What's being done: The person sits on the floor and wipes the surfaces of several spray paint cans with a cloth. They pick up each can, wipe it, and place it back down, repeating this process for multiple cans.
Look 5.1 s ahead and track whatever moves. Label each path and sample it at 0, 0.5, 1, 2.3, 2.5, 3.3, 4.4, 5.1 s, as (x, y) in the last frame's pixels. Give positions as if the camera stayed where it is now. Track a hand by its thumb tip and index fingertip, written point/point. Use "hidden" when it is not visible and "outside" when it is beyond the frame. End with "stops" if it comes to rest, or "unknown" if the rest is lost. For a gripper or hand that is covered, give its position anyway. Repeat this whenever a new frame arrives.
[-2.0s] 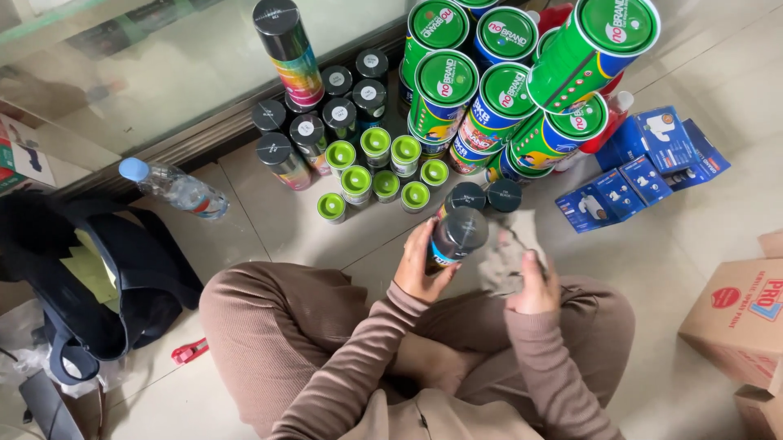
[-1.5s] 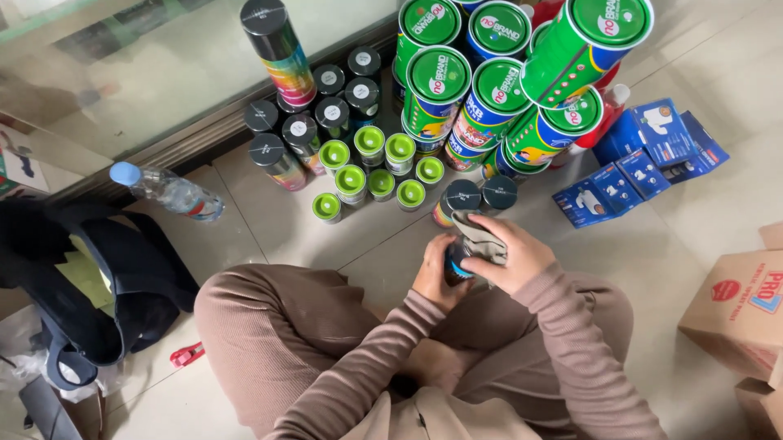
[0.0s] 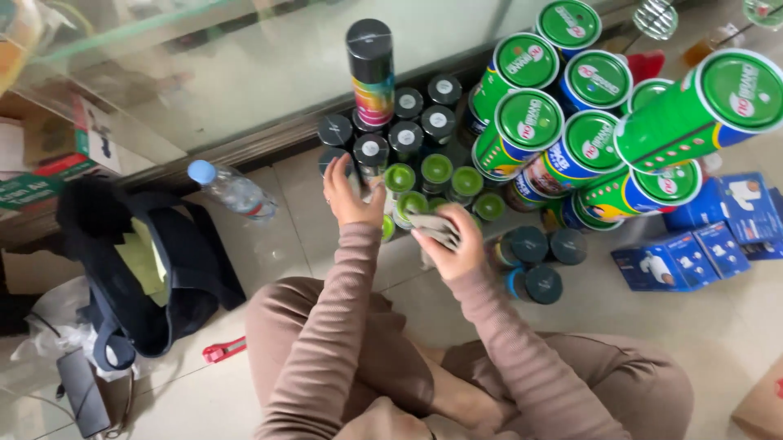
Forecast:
gray-beige cloth: (434, 231) (370, 182) (441, 216) (543, 297) (529, 309) (527, 278) (554, 249) (580, 272)
colorful spray can with dark cap: (336, 167) (340, 171) (417, 218) (486, 286) (487, 284) (490, 315) (502, 297) (507, 304)
left hand: (379, 187)/(347, 155) (361, 176)/(325, 160) (439, 234)/(409, 197) (510, 309)/(483, 256) (503, 309)/(481, 256) (485, 288)/(468, 250) (486, 299)/(514, 293) (486, 289)/(518, 301)
right hand: (413, 229)/(434, 215) (363, 192)/(364, 165) (437, 222)/(429, 207) (535, 310)/(528, 291) (531, 315)/(516, 313) (522, 290)/(523, 264) (541, 263)/(546, 239) (574, 288)/(584, 256)

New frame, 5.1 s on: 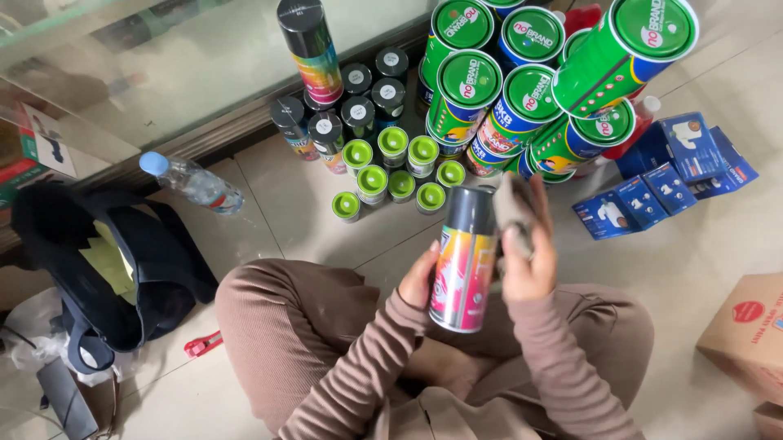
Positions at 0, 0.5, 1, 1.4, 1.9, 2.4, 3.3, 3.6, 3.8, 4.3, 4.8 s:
gray-beige cloth: (514, 210) (433, 323) (455, 306) (519, 236) (503, 227) (507, 234) (469, 222) (467, 234) (466, 243) (472, 226) (476, 233)
colorful spray can with dark cap: (465, 259) (427, 235) (432, 234) (449, 245) (469, 295) (459, 296) (462, 289) (454, 263) (451, 248) (454, 245) (455, 239)
left hand: (441, 246)/(474, 254) (390, 218)/(449, 212) (402, 214)/(456, 224) (422, 220)/(466, 236) (474, 280)/(495, 278) (466, 257)/(481, 240) (463, 257)/(469, 234) (472, 284)/(450, 234) (463, 268)/(455, 219) (457, 264)/(449, 221) (454, 261)/(440, 221)
right hand: (510, 226)/(515, 195) (455, 349)/(426, 323) (458, 329)/(443, 308) (525, 262)/(520, 240) (496, 238)/(466, 209) (480, 254)/(484, 228) (469, 236)/(459, 217) (450, 247)/(454, 219) (454, 249)/(459, 238) (467, 232)/(468, 220) (479, 240)/(473, 226)

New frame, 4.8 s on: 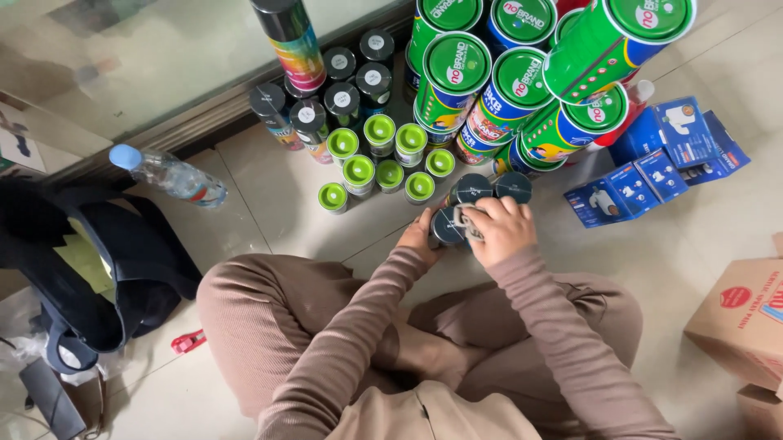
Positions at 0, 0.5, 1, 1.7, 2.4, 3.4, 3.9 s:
gray-beige cloth: (467, 221) (461, 231) (373, 91) (333, 105) (423, 150) (453, 229) (464, 238)
colorful spray can with dark cap: (291, 42) (291, 42) (291, 42) (301, 57) (427, 230) (430, 272) (428, 257)
left hand: (446, 250)/(431, 209) (427, 232)/(418, 194) (326, 116)/(267, 68) (314, 85)/(275, 51) (406, 216)/(430, 212) (434, 278)/(437, 236) (434, 281)/(425, 231)
right hand: (471, 229)/(464, 214) (460, 234)/(450, 229) (366, 94)/(368, 68) (329, 101)/(320, 72) (431, 171)/(436, 142) (433, 272)/(438, 230) (452, 241)/(441, 221)

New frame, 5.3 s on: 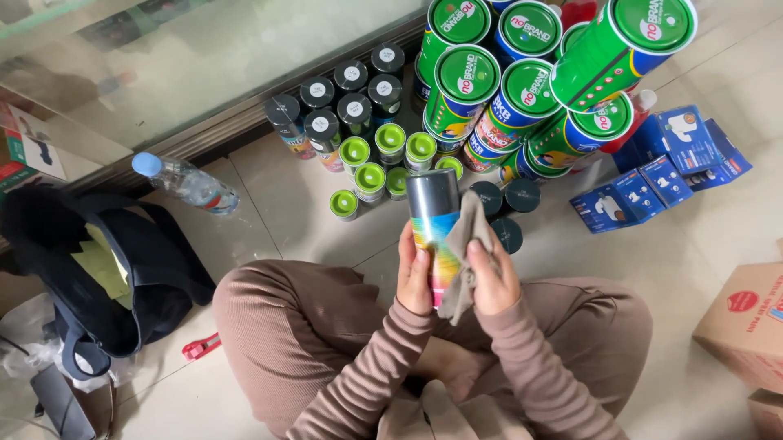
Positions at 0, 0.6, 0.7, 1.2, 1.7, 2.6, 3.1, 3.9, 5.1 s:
gray-beige cloth: (465, 251) (467, 210) (474, 212) (476, 233) (466, 258) (487, 266) (503, 260) (482, 229) (502, 219)
colorful spray can with dark cap: (437, 236) (445, 242) (445, 241) (443, 224) (418, 248) (434, 252) (450, 299) (453, 267) (464, 205)
left hand: (427, 250)/(420, 215) (448, 251)/(424, 213) (445, 251)/(424, 215) (425, 241)/(409, 214) (376, 223)/(422, 215) (399, 217)/(450, 231) (464, 272)/(477, 248) (464, 293)/(445, 244) (471, 224)/(455, 181)
right hand: (475, 237)/(469, 204) (460, 226)/(454, 198) (466, 222)/(468, 188) (476, 236)/(484, 210) (455, 248)/(446, 240) (485, 290)/(482, 261) (486, 260)/(466, 219) (469, 220)/(475, 213) (493, 231)/(492, 191)

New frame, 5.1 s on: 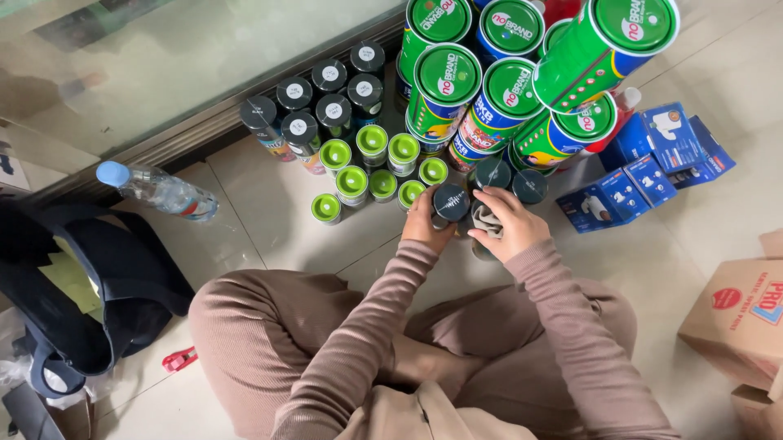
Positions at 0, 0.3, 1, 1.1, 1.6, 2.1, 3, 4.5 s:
gray-beige cloth: (486, 221) (502, 215) (486, 184) (478, 192) (461, 223) (349, 202) (228, 147) (260, 204)
colorful spray can with dark cap: (448, 207) (448, 204) (450, 213) (444, 221) (427, 235) (304, 225) (199, 160) (180, 158)
colorful spray can with dark cap: (489, 175) (489, 175) (476, 188) (469, 195) (455, 222) (336, 200) (218, 135) (216, 141)
clear water bottle with blue cap: (161, 193) (161, 193) (161, 193) (161, 193) (161, 193) (161, 193) (161, 193) (91, 204)
left hand: (456, 225)/(438, 182) (454, 228)/(434, 178) (451, 237)/(453, 186) (445, 243)/(448, 197) (429, 259)/(428, 212) (315, 252)/(303, 192) (218, 183)/(184, 142) (198, 176)/(167, 142)
right hand: (476, 233)/(474, 193) (485, 210)/(493, 190) (469, 197)/(481, 170) (463, 206)/(472, 177) (456, 239)/(450, 195) (340, 230)/(326, 180) (231, 161)/(211, 130) (237, 188)/(245, 157)

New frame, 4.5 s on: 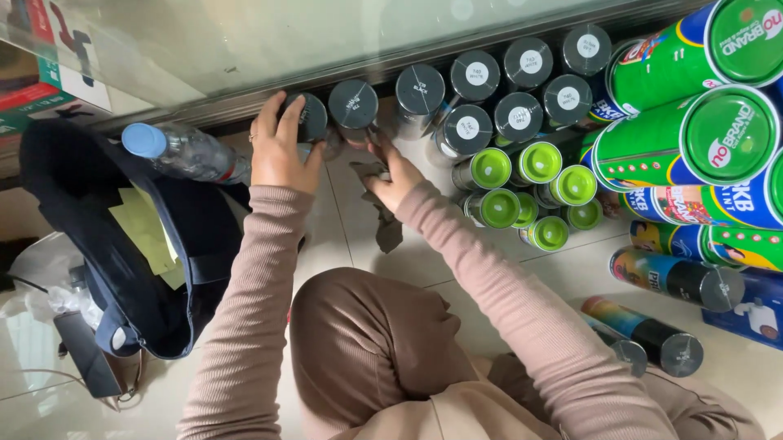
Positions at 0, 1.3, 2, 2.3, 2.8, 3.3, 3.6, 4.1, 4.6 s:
gray-beige cloth: (382, 202) (635, 357) (387, 177) (406, 180) (511, 180) (696, 286) (551, 323) (532, 297) (565, 358)
colorful spray can with dark cap: (648, 339) (598, 339) (359, 163) stops
colorful spray can with dark cap: (615, 350) (520, 323) (311, 169) stops
colorful spray can with dark cap: (418, 98) (418, 98) (418, 98) (418, 98) (428, 104) (534, 281) (529, 306) (518, 298) (508, 332)
left hand: (319, 147)/(298, 98) (519, 355)/(545, 295) (334, 195)/(291, 139) (353, 186)/(293, 138) (429, 139)/(415, 74) (552, 309)/(469, 187) (562, 319)/(517, 250) (542, 315)/(506, 251) (515, 275)/(503, 249)
right hand: (364, 178)/(377, 134) (605, 378)/(620, 313) (365, 191)/(369, 135) (383, 195)/(381, 124) (490, 164)/(512, 128) (774, 263)/(762, 225) (529, 327)/(535, 299) (537, 296)/(532, 283) (550, 349)/(575, 321)

